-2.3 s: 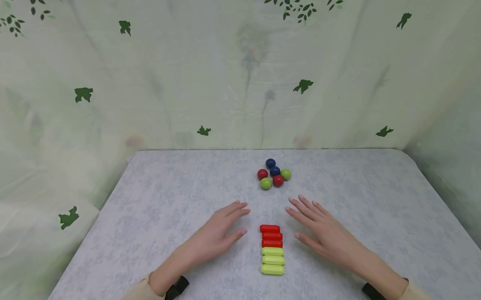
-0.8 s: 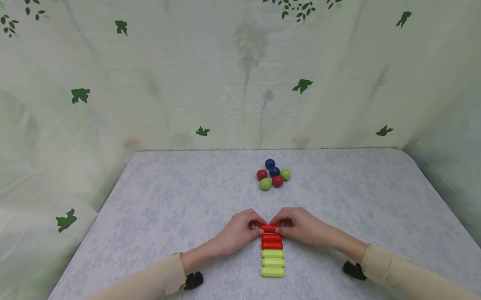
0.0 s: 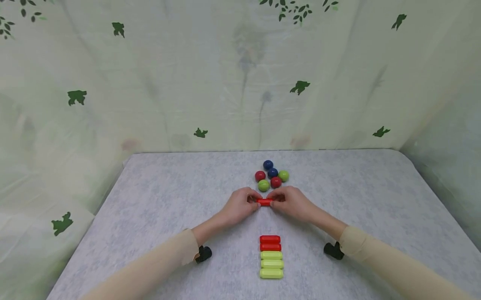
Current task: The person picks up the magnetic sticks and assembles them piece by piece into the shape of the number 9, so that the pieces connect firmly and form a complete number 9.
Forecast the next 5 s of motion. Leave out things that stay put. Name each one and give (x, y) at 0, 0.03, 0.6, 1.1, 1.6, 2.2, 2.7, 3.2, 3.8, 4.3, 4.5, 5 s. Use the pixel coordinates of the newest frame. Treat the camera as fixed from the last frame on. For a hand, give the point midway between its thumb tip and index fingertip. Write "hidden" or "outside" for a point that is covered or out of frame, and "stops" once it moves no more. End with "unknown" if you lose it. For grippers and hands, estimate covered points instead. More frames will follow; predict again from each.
red magnetic ball: (276, 182) (276, 182) (276, 182) (275, 185) (277, 189) (280, 197) (280, 198) (280, 198) (281, 197) stops
green magnetic ball: (264, 185) (264, 185) (264, 185) (264, 185) (264, 185) (264, 185) (264, 185) (263, 185) (256, 188) (253, 193) stops
left hand: (254, 202) (254, 202) (255, 202) (254, 203) (254, 202) (254, 201) (250, 191) (259, 183) (252, 187) (248, 192) stops
right hand: (261, 204) (261, 203) (267, 192) (265, 185) (268, 188) (272, 196) stops

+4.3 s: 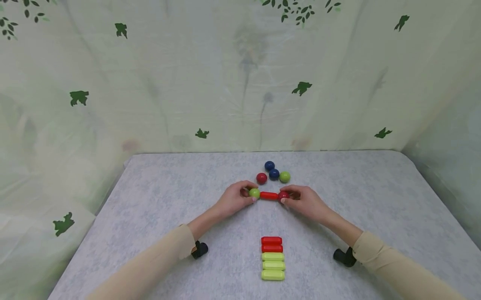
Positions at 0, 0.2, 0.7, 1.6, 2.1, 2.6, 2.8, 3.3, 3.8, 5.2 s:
red magnetic stick: (271, 241) (271, 241) (271, 241) (272, 241) (270, 235) (258, 215) (255, 210) stops
left hand: (250, 193) (250, 194) (249, 192) (265, 236) (263, 235) (251, 217) (248, 212) (247, 207) (247, 207) (242, 177)

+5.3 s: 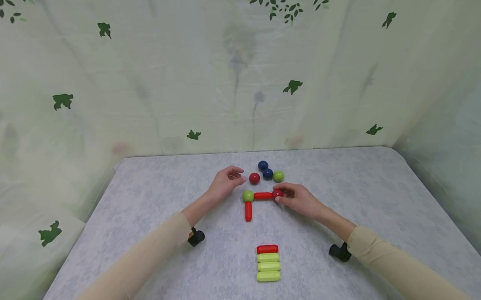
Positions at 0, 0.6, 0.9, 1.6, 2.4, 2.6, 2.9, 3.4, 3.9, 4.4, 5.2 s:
red magnetic ball: (254, 178) (254, 178) (246, 178) (234, 199) (245, 225) (246, 225) stops
left hand: (238, 175) (249, 176) (241, 176) (228, 197) (239, 224) (239, 224) (239, 224) (239, 224) (241, 224) stops
right hand: (268, 194) (268, 194) (268, 194) (268, 194) (270, 193) (270, 188) (254, 201) (237, 212) (240, 213) (251, 221) (257, 246)

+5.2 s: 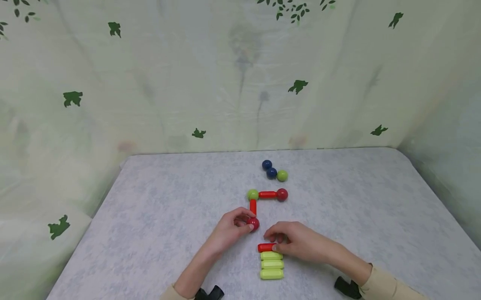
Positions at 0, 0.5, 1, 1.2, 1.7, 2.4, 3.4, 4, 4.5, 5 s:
red magnetic stick: (268, 247) (271, 238) (269, 225) stops
yellow-green magnetic stick: (271, 256) (271, 256) (271, 256) (271, 256) (271, 256) (272, 255) (289, 217) (286, 207) stops
right hand: (261, 244) (263, 239) (262, 224) (263, 223) (265, 243) (259, 257) (280, 213) (279, 203) (283, 197) (280, 177)

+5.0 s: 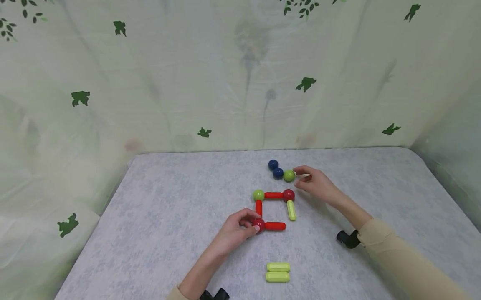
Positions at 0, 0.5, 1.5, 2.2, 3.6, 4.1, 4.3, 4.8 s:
green magnetic ball: (289, 176) (289, 176) (305, 199) (295, 227) stops
right hand: (287, 177) (280, 176) (296, 200) (287, 227) (282, 208) (282, 208) (282, 208) (285, 210)

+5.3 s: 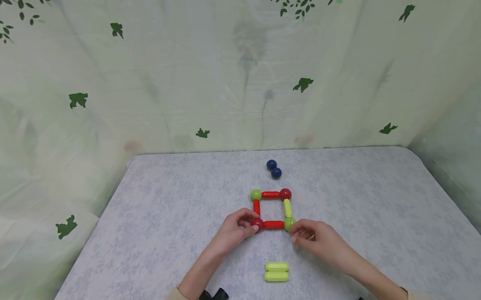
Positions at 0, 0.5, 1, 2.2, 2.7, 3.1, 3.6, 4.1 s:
yellow-green magnetic stick: (277, 267) (276, 267) (281, 263) (294, 242) stops
right hand: (283, 237) (266, 265) (268, 265) (287, 239) (294, 210) (287, 187) (271, 173) (269, 176)

